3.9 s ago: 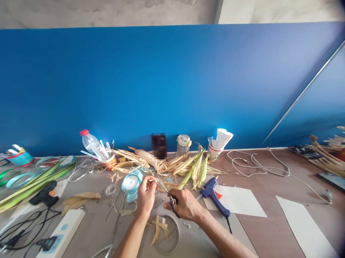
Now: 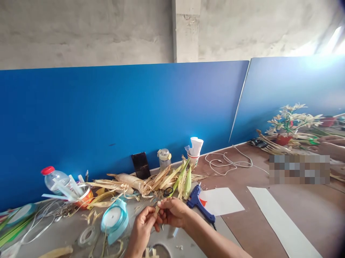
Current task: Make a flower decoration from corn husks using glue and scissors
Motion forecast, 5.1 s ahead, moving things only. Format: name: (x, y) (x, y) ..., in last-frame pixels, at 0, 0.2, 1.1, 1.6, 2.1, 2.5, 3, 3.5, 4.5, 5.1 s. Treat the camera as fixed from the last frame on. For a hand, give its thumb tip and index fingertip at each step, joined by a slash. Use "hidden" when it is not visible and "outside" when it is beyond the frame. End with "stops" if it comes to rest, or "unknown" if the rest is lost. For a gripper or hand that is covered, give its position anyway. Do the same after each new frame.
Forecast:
dried corn husk piece: (157, 210) (157, 210) (154, 203) (156, 208) (156, 209) (150, 212) (140, 209) (129, 208) (124, 212) (125, 211)
left hand: (159, 211)/(159, 216) (158, 212)/(159, 218) (152, 208)/(152, 212) (156, 211)/(157, 209) (151, 209)/(153, 207) (148, 213)/(147, 210) (135, 204)/(135, 205) (119, 206)/(121, 207) (112, 209)/(117, 210) (115, 209)/(119, 209)
right hand: (157, 203)/(162, 208) (157, 204)/(162, 208) (164, 188)/(166, 195) (157, 204)/(163, 209) (160, 200)/(161, 205) (171, 198)/(171, 203) (164, 194)/(162, 190) (154, 182)/(148, 173) (136, 172)/(151, 164) (136, 171)/(149, 163)

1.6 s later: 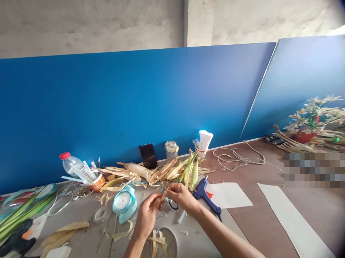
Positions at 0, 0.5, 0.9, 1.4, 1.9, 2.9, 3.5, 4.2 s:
dried corn husk piece: (163, 196) (163, 197) (157, 198) (148, 195) (137, 194) (133, 197) (134, 196) (136, 196)
left hand: (163, 199)/(164, 196) (158, 196)/(160, 195) (155, 199)/(154, 196) (143, 191)/(143, 191) (128, 191)/(130, 192) (122, 193)/(127, 195) (124, 193)/(128, 194) (127, 192)/(130, 193)
right hand: (164, 192)/(169, 197) (166, 188)/(168, 194) (178, 188)/(177, 192) (171, 183)/(169, 180) (161, 172)/(156, 163) (143, 161)/(157, 155) (143, 160)/(155, 154) (143, 159)/(155, 153)

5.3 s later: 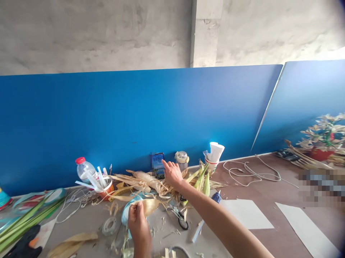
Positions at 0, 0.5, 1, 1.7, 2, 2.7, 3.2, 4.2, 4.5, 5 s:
dried corn husk piece: (149, 206) (150, 205) (155, 207) (158, 207) (164, 192) (139, 202) (166, 206) (161, 194) (158, 196) (157, 195)
left hand: (141, 202)/(142, 203) (142, 201)/(143, 203) (147, 200)/(148, 203) (154, 201)/(155, 201) (154, 201)/(157, 195) (144, 201)/(144, 200) (166, 207)/(170, 209) (169, 204)/(170, 203) (163, 201)/(163, 200) (159, 201)/(158, 202)
right hand: (166, 170)/(162, 161) (167, 166)/(164, 157) (165, 180)/(161, 182) (163, 212)/(165, 213) (168, 198)/(171, 198) (186, 202)/(185, 206) (175, 199)/(172, 194) (173, 200)/(174, 202) (176, 200)/(172, 202) (185, 208)/(181, 202)

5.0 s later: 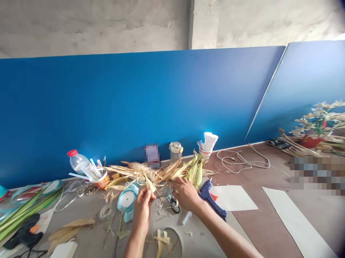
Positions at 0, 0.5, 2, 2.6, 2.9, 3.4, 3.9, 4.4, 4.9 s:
black-handled scissors: (173, 201) (172, 199) (176, 187) (179, 208) (178, 209) (177, 210) (174, 207) stops
dried corn husk piece: (150, 184) (151, 186) (154, 185) (154, 183) (155, 180) (154, 181) (154, 178) (156, 181) (148, 182)
right hand: (177, 195)/(174, 190) (176, 208)/(171, 191) (176, 190)/(169, 179) (180, 216)/(171, 215) (180, 217)/(172, 215) (177, 218)/(170, 214) (171, 215)/(165, 209) (170, 213)/(164, 209) (172, 214)/(166, 210)

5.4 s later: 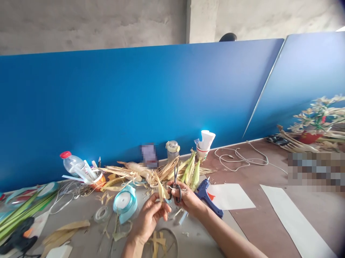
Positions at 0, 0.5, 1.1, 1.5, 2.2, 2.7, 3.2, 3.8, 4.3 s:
black-handled scissors: (176, 186) (176, 186) (175, 187) (168, 202) (170, 197) (163, 215) (160, 211) (160, 206) (161, 207)
dried corn husk piece: (161, 191) (167, 194) (164, 193) (163, 208) (163, 205) (135, 194) (145, 194) stops
left hand: (162, 201)/(166, 199) (161, 200)/(165, 198) (156, 194)/(157, 197) (161, 201)/(163, 201) (163, 201)/(164, 196) (132, 191)/(131, 192) (142, 191)/(149, 192) (147, 191)/(151, 195) (147, 193)/(150, 196)
right hand: (172, 191)/(169, 186) (170, 192)/(171, 183) (168, 196)/(168, 185) (169, 210)/(162, 198) (173, 204)/(165, 192) (161, 222)/(159, 213) (161, 222)/(158, 211) (161, 217)/(160, 211) (161, 216)/(160, 210)

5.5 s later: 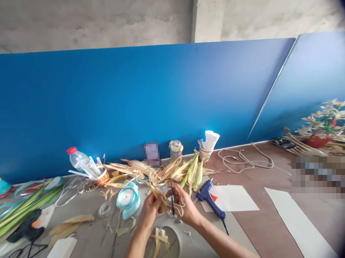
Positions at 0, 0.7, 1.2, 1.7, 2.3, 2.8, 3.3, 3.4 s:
black-handled scissors: (172, 196) (178, 186) (178, 187) (184, 180) (181, 183) (182, 182) (191, 175) (190, 175)
dried corn husk piece: (161, 197) (164, 203) (160, 201) (147, 193) (172, 204) (170, 208) (157, 206) (158, 204)
left hand: (165, 195)/(164, 199) (166, 196)/(166, 200) (162, 193)/(161, 198) (149, 188)/(149, 189) (176, 203)/(177, 207) (175, 208)/(174, 212) (152, 198)/(152, 202) (153, 204)/(154, 206)
right hand: (168, 205)/(168, 188) (171, 194)/(173, 183) (172, 193)/(174, 184) (178, 185)/(180, 178) (176, 188)/(178, 179) (177, 187)/(178, 178) (187, 180)/(191, 167) (186, 181)/(189, 169)

